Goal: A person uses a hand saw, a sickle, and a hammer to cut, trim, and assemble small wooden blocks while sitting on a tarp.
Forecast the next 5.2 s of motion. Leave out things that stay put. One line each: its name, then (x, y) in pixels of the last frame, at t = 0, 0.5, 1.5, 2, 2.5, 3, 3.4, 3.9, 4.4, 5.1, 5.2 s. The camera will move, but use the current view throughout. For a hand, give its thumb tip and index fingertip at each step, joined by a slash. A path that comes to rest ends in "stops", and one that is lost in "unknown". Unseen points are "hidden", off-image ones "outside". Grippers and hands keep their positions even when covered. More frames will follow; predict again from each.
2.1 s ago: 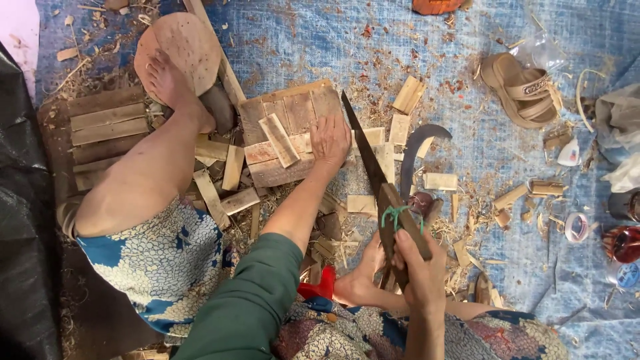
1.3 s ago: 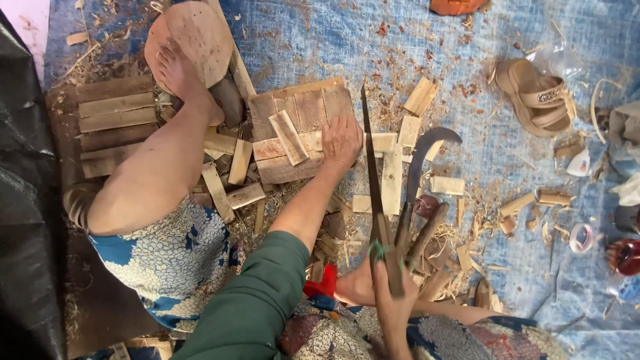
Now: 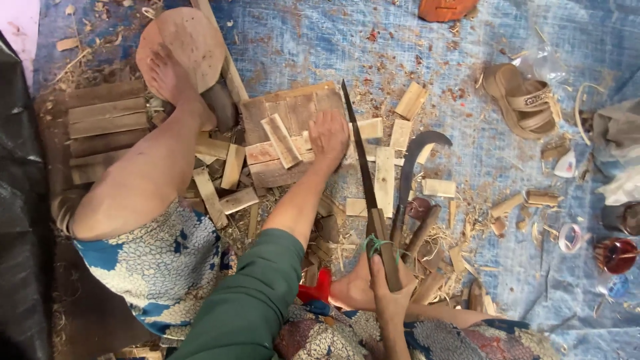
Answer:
hand saw with wooden handle: (370, 195) (378, 204) (380, 222) (388, 211) (415, 191) (418, 194) (400, 209) (375, 204) (364, 212) (368, 223) (368, 223)
long pale wood strip: (350, 131) (353, 128) (354, 155) (349, 150) stops
square wooden plank block: (295, 135) (295, 135) (295, 135) (306, 127) (308, 121) (307, 120) (305, 124) (305, 122) (305, 125) (303, 128) (303, 131)
left hand: (339, 115)/(338, 121) (339, 111)/(339, 119) (324, 137)/(318, 118) (276, 148)/(252, 138) (279, 148)/(258, 138) (274, 150)/(260, 143) (268, 154)/(261, 152) (266, 150)/(265, 151) (264, 151)/(260, 147) (261, 155)/(259, 154) (260, 160)/(258, 157)
right hand: (375, 261)/(377, 255) (386, 273)/(395, 276) (387, 287)/(383, 282) (407, 263)/(403, 267) (448, 214)/(445, 222) (453, 217)/(451, 225) (422, 239)/(419, 240) (382, 240)/(381, 240) (360, 260)/(362, 259) (363, 278)/(364, 277) (364, 279)/(364, 278)

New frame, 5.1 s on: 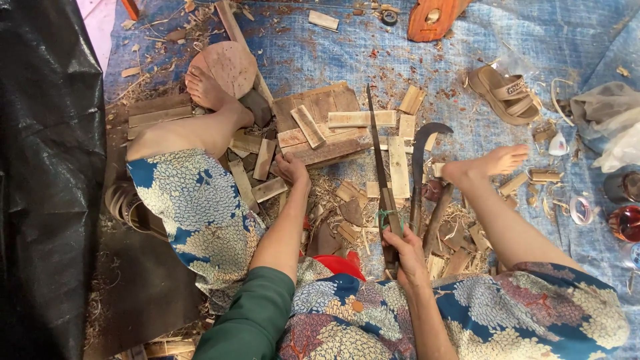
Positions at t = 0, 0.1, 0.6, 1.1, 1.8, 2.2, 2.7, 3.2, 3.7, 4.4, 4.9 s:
hand saw with wooden handle: (383, 183) (383, 183) (385, 178) (388, 186) (387, 180) (385, 185) (387, 184) (393, 176) (376, 178) (411, 137) (375, 184)
left hand: (286, 153)/(284, 154) (285, 155)/(283, 155) (338, 119)/(339, 113) (359, 114)/(354, 115) (359, 118)/(355, 116) (361, 118)/(357, 121) (362, 120)/(356, 128) (363, 121)/(356, 128) (355, 116)/(351, 116) (355, 119)/(350, 116) (348, 120)/(347, 125)
right hand: (384, 234)/(384, 234) (385, 234)/(384, 234) (393, 245)/(394, 244) (391, 251)/(395, 245) (395, 240)/(396, 245) (392, 243)/(394, 239) (394, 240)/(394, 239) (405, 226)/(408, 226) (379, 240)/(382, 239) (450, 143)/(432, 145) (387, 240)/(382, 244)

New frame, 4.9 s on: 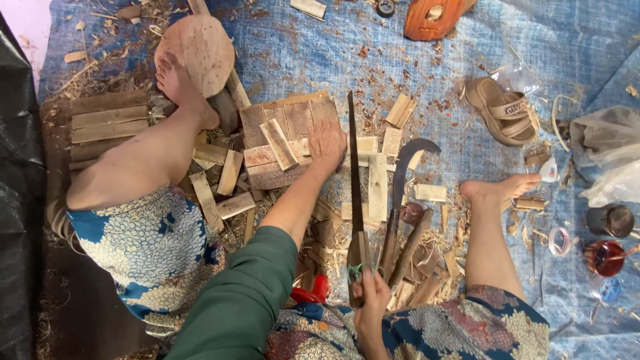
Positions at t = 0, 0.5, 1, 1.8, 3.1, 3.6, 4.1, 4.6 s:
hand saw with wooden handle: (357, 208) (372, 195) (361, 187) (357, 168) (358, 194) (358, 152) (357, 166) (354, 195)
right hand: (364, 272)/(358, 275) (376, 267)/(371, 264) (365, 246)/(362, 243) (358, 218)/(355, 226) (360, 255)/(355, 254) (359, 206)/(356, 218) (354, 225)/(350, 239) (354, 262)/(349, 266)

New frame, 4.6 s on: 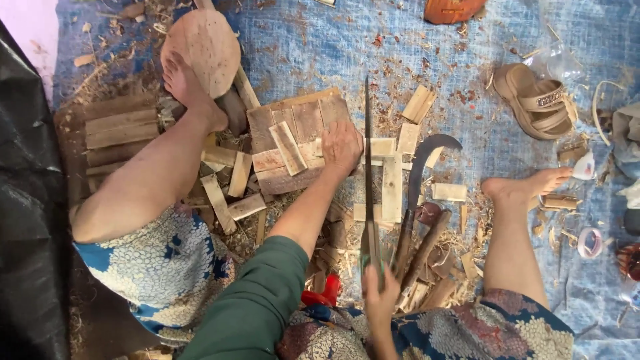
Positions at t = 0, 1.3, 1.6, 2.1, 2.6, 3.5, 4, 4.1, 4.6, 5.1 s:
hand saw with wooden handle: (369, 198) (377, 207) (377, 181) (379, 204) (387, 224) (442, 159) (456, 166) stops
long pale wood strip: (360, 147) (361, 144) (363, 152) (359, 139) (357, 137) (367, 156) (382, 194) (384, 200) (371, 193) (334, 192)
left hand: (354, 129)/(351, 133) (352, 127)/(350, 120) (358, 131)/(354, 138) (352, 126)/(347, 129) (349, 123)/(347, 122) (360, 126)/(351, 143) (383, 162)/(367, 183) (384, 165)/(369, 188) (379, 154)/(377, 194) (322, 148)/(344, 169)
right hand: (368, 269)/(363, 272) (377, 280)/(379, 282) (377, 235)/(378, 241) (379, 272)/(375, 275) (399, 300)/(398, 308) (401, 217)/(417, 212) (409, 178)/(415, 204) (416, 181)/(419, 209) (439, 165)/(426, 194) (409, 187)/(417, 189)

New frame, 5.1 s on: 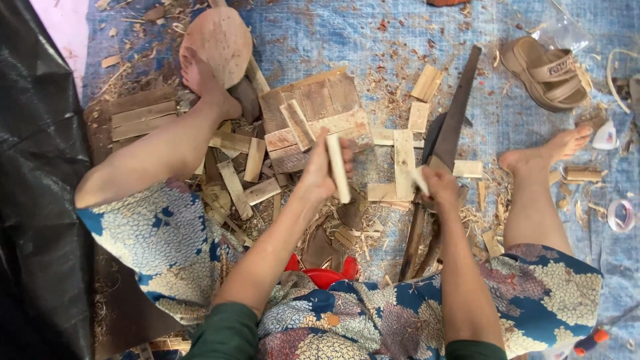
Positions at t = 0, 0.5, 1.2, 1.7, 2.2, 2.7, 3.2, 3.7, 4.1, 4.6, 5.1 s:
hand saw with wooden handle: (450, 128) (450, 128) (473, 125) (463, 119) stops
long-handled sickle: (420, 200) (420, 200) (420, 200) (422, 196) (410, 185) (392, 146) (375, 133) (388, 160) (398, 171) (377, 166) (373, 167)
long pale wood strip: (338, 168) (320, 155) (312, 158) (325, 156) (336, 134) (270, 126) (274, 134) (289, 147) (309, 110) (350, 98) (348, 100)
short pale wood offcut: (420, 182) (532, 113) stops
square wooden plank block: (315, 120) (315, 120) (315, 120) (315, 120) (315, 120) (311, 120) (314, 117) (326, 135) stops
left hand: (325, 128)/(346, 145) (318, 126)/(323, 137) (310, 142)/(306, 140) (333, 145)/(327, 135) (341, 147)/(344, 128) (276, 112)/(267, 112) (277, 116)/(260, 117) (297, 132)/(286, 128) (313, 114)/(311, 105) (340, 107)/(345, 95) (338, 107)/(345, 99)
right hand: (418, 172)/(427, 175) (471, 197)/(471, 203) (462, 197)/(477, 185) (411, 220)/(425, 214) (394, 201)/(401, 202) (374, 166)/(383, 157) (354, 154)/(363, 146) (365, 180)/(379, 172) (382, 191)/(392, 184) (374, 184)/(382, 161) (373, 181)/(378, 159)

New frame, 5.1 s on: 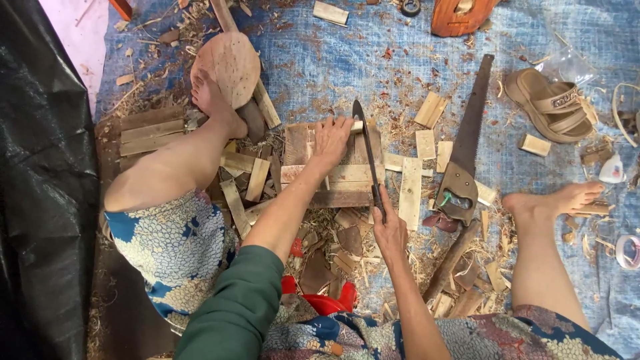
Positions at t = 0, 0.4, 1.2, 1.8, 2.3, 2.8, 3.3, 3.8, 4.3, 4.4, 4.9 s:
long-handled sickle: (377, 195) (376, 190) (385, 192) (384, 187) (429, 199) (472, 229) (477, 226) (467, 225) stops
long pale wood strip: (353, 127) (351, 125) (348, 131) (352, 128) (345, 121) (262, 139) (268, 179) (279, 179) (284, 181) (291, 180) (295, 190)
square wooden plank block: (332, 164) (332, 164) (332, 164) (332, 164) (332, 164) (332, 164) (332, 164) (335, 168) (344, 158) (347, 146) (353, 132)
left hand: (343, 133)/(350, 126) (342, 132)/(348, 126) (348, 140)/(346, 122) (347, 135)/(344, 129) (343, 126)/(342, 122) (267, 131)/(256, 127) (286, 178)/(276, 178) (290, 180)/(281, 180) (296, 177)/(282, 174) (297, 169)/(288, 166) (297, 181)/(291, 178)
right hand: (377, 209)/(382, 187) (374, 206)/(379, 182) (383, 205)/(392, 184) (380, 204)/(389, 183) (420, 204)/(433, 195) (457, 238)/(480, 234) (468, 228)/(489, 221) (408, 196)/(417, 189) (395, 172)/(402, 173) (407, 167)/(407, 169) (424, 181)/(430, 177)

